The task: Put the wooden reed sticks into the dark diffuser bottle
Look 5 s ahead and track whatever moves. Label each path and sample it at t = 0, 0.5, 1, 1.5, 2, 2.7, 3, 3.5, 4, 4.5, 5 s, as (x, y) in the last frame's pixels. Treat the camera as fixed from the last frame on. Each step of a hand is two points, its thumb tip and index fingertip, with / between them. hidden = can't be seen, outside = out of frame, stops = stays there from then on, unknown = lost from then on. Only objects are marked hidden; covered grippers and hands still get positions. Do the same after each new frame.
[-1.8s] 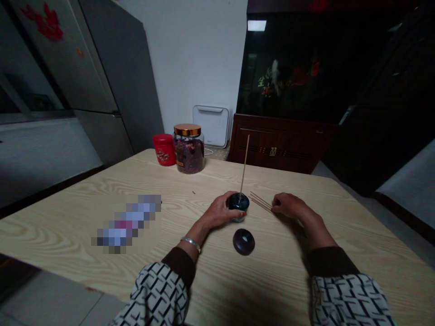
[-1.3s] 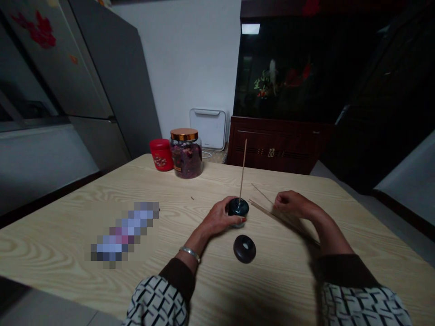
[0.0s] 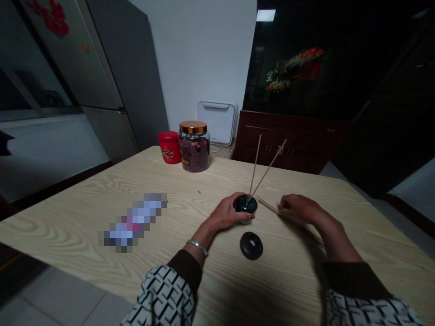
wooden reed stick: hidden hidden (295, 203) (313, 158) (269, 171) (275, 174) stops
wooden reed stick: hidden hidden hidden hidden hidden hidden (306, 207) (312, 160) (271, 173) stops
right hand: (284, 211)/(285, 211) (281, 215)/(281, 215) (288, 196)/(290, 198) (303, 162)/(308, 162) (258, 182)/(260, 186) (281, 220)/(277, 221) (296, 200)/(299, 203) (306, 162)/(311, 163) (268, 177)/(271, 178) (284, 210)/(285, 211) (285, 218)/(282, 218)

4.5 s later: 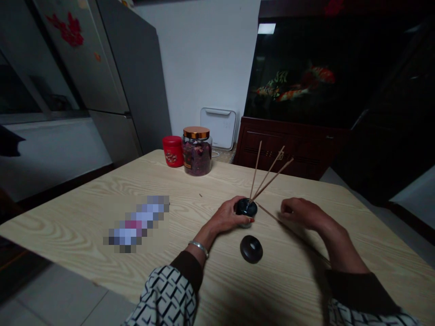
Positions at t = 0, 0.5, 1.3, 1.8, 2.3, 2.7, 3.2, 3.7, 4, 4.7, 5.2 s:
wooden reed stick: hidden (287, 229) (295, 181) (297, 167) (267, 177) (268, 180) (268, 180) (268, 180) (268, 180) (268, 180) hidden
wooden reed stick: hidden hidden (293, 235) (293, 235) (293, 235) (289, 233) (291, 209) (300, 166) (280, 171) (265, 174) hidden
left hand: (253, 222)/(251, 201) (253, 222)/(251, 201) (253, 222)/(251, 202) (253, 223)/(251, 202) (253, 222)/(251, 201) (253, 222)/(251, 201) (253, 222)/(251, 201) (253, 222)/(251, 201) (253, 222)/(251, 201) (252, 222)/(251, 201) (246, 223)/(240, 193)
right hand: (284, 214)/(285, 216) (285, 223)/(282, 222) (297, 180)/(299, 182) (289, 173)/(292, 175) (263, 192)/(263, 195) (289, 230)/(284, 229) (288, 204)/(289, 205) (290, 173)/(294, 170) (272, 180)/(275, 177) (253, 198)/(257, 194) (245, 209)/(247, 196)

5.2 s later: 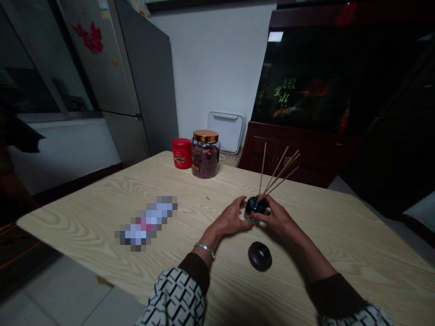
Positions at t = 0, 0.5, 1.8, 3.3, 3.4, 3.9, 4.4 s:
dark glass diffuser bottle: (256, 209) (257, 197) (257, 197) (253, 213) stops
round dark diffuser lid: (260, 256) (260, 256) (260, 256) (260, 256) (260, 256) (263, 250) (257, 197)
left hand: (254, 228)/(248, 197) (246, 212)/(246, 200) (248, 198)/(248, 161) (262, 228)/(255, 204) stops
right hand: (254, 215)/(256, 201) (265, 202)/(270, 196) (345, 203)/(332, 163) (299, 230)/(301, 231) (298, 231)/(299, 230) (267, 266)/(255, 240) (255, 203)/(266, 197)

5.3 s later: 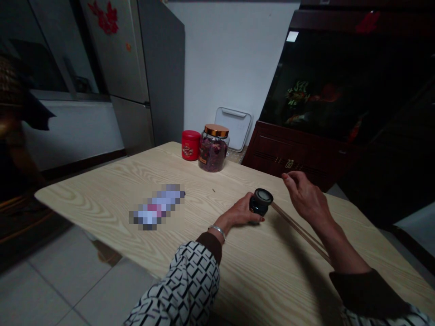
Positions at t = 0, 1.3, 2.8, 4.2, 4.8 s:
left hand: (265, 221)/(260, 200) (256, 212)/(239, 213) (263, 212)/(254, 194) (267, 219)/(260, 200) (266, 218)/(259, 201)
right hand: (283, 176)/(285, 175) (302, 196)/(298, 220) (275, 202)/(275, 196) (259, 204)/(259, 179) (261, 201)/(260, 190)

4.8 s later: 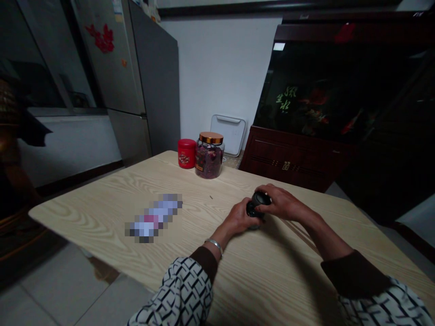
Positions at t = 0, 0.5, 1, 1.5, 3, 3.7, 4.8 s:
round dark diffuser lid: (261, 199) (274, 236) (263, 246) stops
wooden reed stick: hidden hidden hidden hidden (290, 171) (274, 180) (274, 180)
right hand: (257, 205)/(255, 194) (273, 238)/(278, 225) (277, 237)/(277, 233) (297, 225)/(294, 227) (281, 182)/(282, 180) (287, 223)/(287, 222) (286, 223)/(285, 224)

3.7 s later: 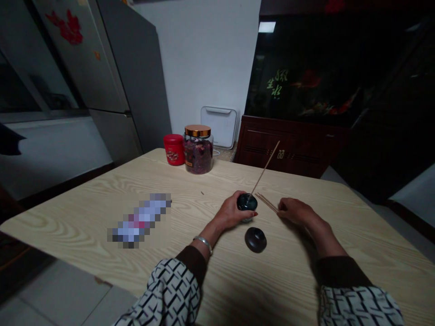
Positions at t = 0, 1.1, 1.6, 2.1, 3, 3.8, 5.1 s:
wooden reed stick: hidden hidden hidden (298, 166) (265, 176) stops
wooden reed stick: hidden hidden hidden hidden hidden (290, 198) (275, 173)
right hand: (282, 213)/(282, 211) (280, 213)/(280, 214) (279, 206)/(280, 208) (297, 165)/(301, 164) (278, 214)/(278, 214) (285, 192)/(285, 195) (271, 189)/(272, 190)

